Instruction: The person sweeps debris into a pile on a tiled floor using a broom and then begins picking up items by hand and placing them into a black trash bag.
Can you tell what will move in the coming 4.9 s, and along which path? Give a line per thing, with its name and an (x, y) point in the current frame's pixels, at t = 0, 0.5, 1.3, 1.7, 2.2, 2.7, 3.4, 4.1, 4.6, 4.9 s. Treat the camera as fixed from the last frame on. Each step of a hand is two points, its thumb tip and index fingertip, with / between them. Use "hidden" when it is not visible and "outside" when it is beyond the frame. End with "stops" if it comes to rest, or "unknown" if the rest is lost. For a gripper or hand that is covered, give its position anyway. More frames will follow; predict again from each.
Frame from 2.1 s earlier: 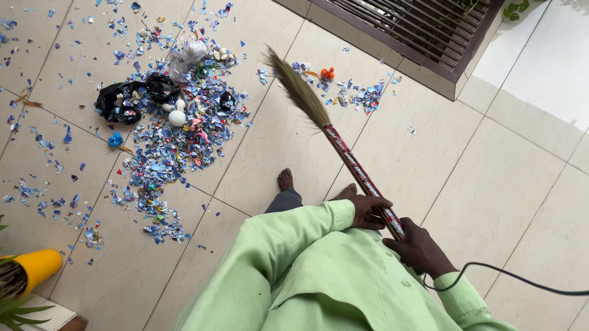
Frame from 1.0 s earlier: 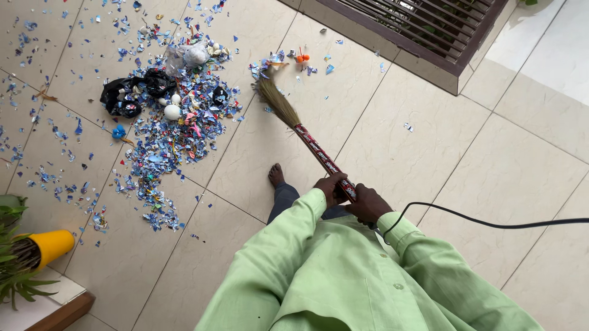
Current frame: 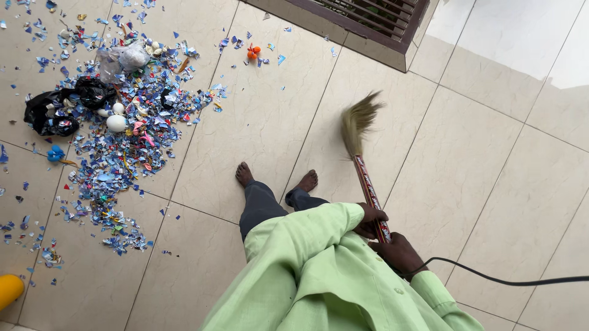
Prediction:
grass broom with red handle: (363, 175) (361, 143) (283, 98) (283, 70) (235, 72) (302, 129) (236, 97) (162, 55) (300, 25) (282, 33)
small orange plastic piece: (253, 53) (253, 53) (211, 35) (192, 47) (192, 47) (192, 47) (123, 49) (138, 56) (145, 59) (145, 59)
left hand: (388, 217)/(382, 225) (400, 214)/(395, 219) (328, 134)/(328, 141) (329, 116)/(326, 123) (284, 98)/(285, 108) (336, 162)/(338, 167) (299, 124)/(301, 127) (214, 69)/(219, 74) (348, 49)/(350, 57) (329, 42)/(332, 50)
right hand: (371, 243)/(382, 246) (385, 248)/(400, 241) (317, 164)/(331, 161) (308, 147)/(326, 142) (270, 130)/(286, 124) (319, 197)/(337, 192) (289, 165)/(302, 157) (197, 91)/(211, 87) (340, 81)/(360, 74) (328, 61)/(343, 55)

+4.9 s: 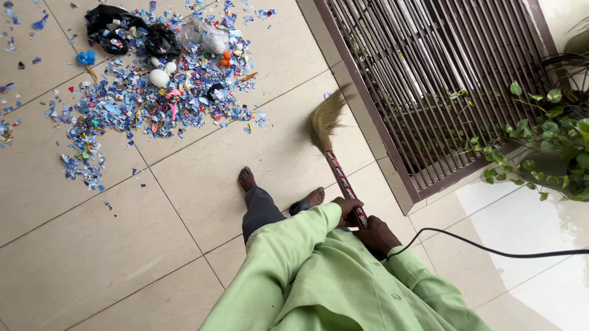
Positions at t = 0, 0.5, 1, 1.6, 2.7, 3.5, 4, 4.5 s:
grass broom with red handle: (337, 170) (338, 132) (286, 118) (312, 53) outside outside (301, 102) (313, 88)
left hand: (364, 203)/(362, 208) (374, 186)/(367, 189) (322, 145)/(322, 154) (345, 91)/(334, 106) outside/(367, 20) outside (359, 64)/(369, 63) (362, 47)/(368, 50)
right hand: (352, 229)/(366, 229) (364, 218)/(374, 212) (323, 173)/(329, 176) (330, 120)/(338, 126) (370, 8)/(376, 11) (371, 7)/(378, 8) (409, 58)/(398, 56) (384, 54)/(377, 57)

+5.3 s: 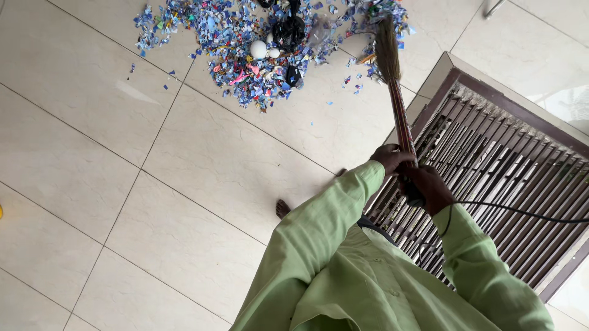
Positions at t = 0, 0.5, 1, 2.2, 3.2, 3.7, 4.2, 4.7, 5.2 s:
grass broom with red handle: (399, 109) (354, 171) (307, 212) (334, 193) (388, 130) (280, 173) (265, 176) (352, 98) (391, 81)
pile of blue paper scraps: (253, 51) (246, 54) (246, 54) (246, 54) (246, 54) (246, 54) (246, 54) (229, 33) (233, 28)
left hand: (412, 156)/(407, 154) (385, 227)/(391, 232) (360, 222)/(368, 233) (381, 207)/(389, 218) (366, 184)/(370, 189) (319, 182)/(326, 187) (315, 162)/(320, 166) (402, 122)/(400, 133) (449, 95)/(451, 101)
right hand: (402, 170)/(400, 176) (399, 267)/(405, 261) (369, 254)/(371, 242) (403, 236)/(405, 230) (413, 207)/(413, 195) (363, 227)/(363, 208) (324, 185)/(329, 185) (401, 143)/(398, 150) (471, 129)/(484, 133)

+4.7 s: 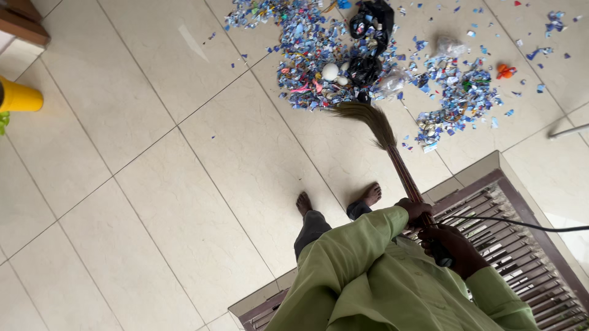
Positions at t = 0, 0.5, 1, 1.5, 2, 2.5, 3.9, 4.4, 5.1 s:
grass broom with red handle: (399, 168) (443, 175) (347, 164) (390, 140) (443, 154) (366, 170) (238, 192) (248, 186) (317, 226)
pile of blue paper scraps: (322, 69) (328, 67) (328, 67) (337, 53) (356, 50) (340, 57) stops
larger black plastic bag: (372, 22) (372, 22) (372, 22) (372, 22) (393, 6) (375, 12) stops
smaller black plastic bag: (365, 70) (365, 70) (365, 70) (365, 70) (430, 21) (410, 25) stops
white ball: (330, 72) (330, 72) (330, 72) (330, 72) (390, 38) (373, 41) stops
left hand: (434, 210)/(428, 218) (491, 216)/(490, 221) (391, 171)/(394, 176) (411, 177)/(405, 179) (448, 216)/(432, 212) (402, 232)/(398, 224) (283, 234)/(284, 224) (288, 208)/(294, 210) (366, 248)/(372, 261)
right hand: (426, 230)/(420, 234) (496, 253)/(505, 261) (400, 184)/(414, 198) (407, 184)/(401, 195) (436, 224)/(430, 224) (398, 253)/(393, 249) (283, 255)/(289, 244) (270, 230)/(276, 233) (375, 290)/(384, 288)

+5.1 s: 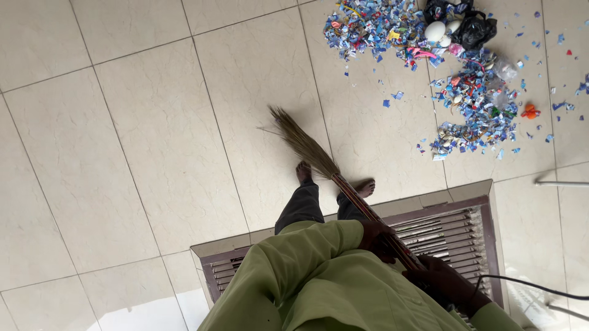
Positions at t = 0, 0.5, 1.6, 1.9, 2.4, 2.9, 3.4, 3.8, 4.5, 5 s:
grass broom with red handle: (352, 195) (446, 198) (512, 235) (484, 235) (552, 241) (519, 228) (529, 218) (545, 207) (409, 103) (488, 98)
pile of blue paper scraps: (405, 39) (405, 39) (405, 39) (405, 39) (496, 56) (432, 34) (432, 34) (432, 34) (425, 8) outside
smaller black plastic bag: (476, 29) (476, 29) (476, 29) (476, 29) (476, 29) (476, 29) (476, 29) (476, 29) (476, 29) outside
white ball: (435, 31) (435, 31) (435, 31) (435, 31) (435, 31) (435, 31) (435, 31) (435, 31) (435, 31) outside
left hand: (396, 230)/(396, 244) (471, 255)/(465, 263) (432, 204)/(425, 206) (403, 198)/(397, 200) (405, 196)/(399, 195) (413, 195)/(408, 195) (410, 193)/(405, 192) (446, 197)/(436, 194) (440, 155)/(427, 157) (479, 147)/(463, 144)
right hand: (407, 272)/(409, 272) (466, 298)/(464, 293) (524, 312)/(516, 315) (490, 311)/(487, 315) (540, 303)/(541, 307) (552, 313)/(556, 293) (534, 281)/(537, 272) outside (427, 165)/(421, 168) (474, 138)/(466, 143)

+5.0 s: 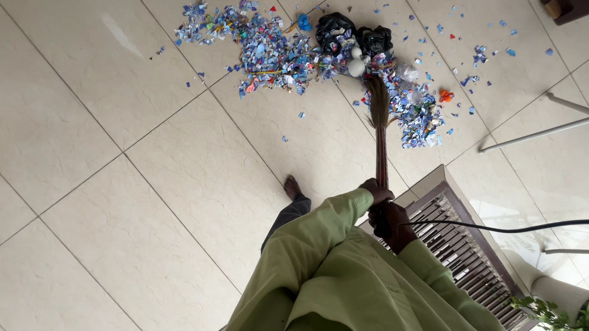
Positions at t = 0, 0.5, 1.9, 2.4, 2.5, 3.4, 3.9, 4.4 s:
grass broom with red handle: (381, 154) (361, 150) (436, 88) (405, 114) (398, 117) (355, 138) (323, 184) (425, 143)
pile of blue paper scraps: (318, 66) (332, 57) (418, 75) (411, 90) (411, 90) (411, 90) (411, 90) (418, 90)
larger black plastic bag: (335, 32) (335, 32) outside (435, 14) stops
smaller black plastic bag: (375, 40) (377, 25) (472, 21) (471, 57) stops
white ball: (356, 68) (369, 61) (448, 54) (436, 57) stops
crumpled white plastic wrap: (408, 74) (408, 74) (439, 79) stops
left hand: (394, 195)/(383, 192) (396, 200)/(396, 206) (430, 125)/(415, 125) (405, 162)/(392, 160) (402, 165)/(390, 163) (378, 186)/(364, 172) (361, 197)/(362, 202) (447, 181)/(436, 189)
right hand: (380, 201)/(375, 208) (394, 236)/(395, 240) (427, 122)/(425, 125) (396, 174)/(392, 177) (392, 182)/(387, 183) (370, 214)/(366, 210) (373, 223)/(373, 228) (444, 198)/(439, 202)

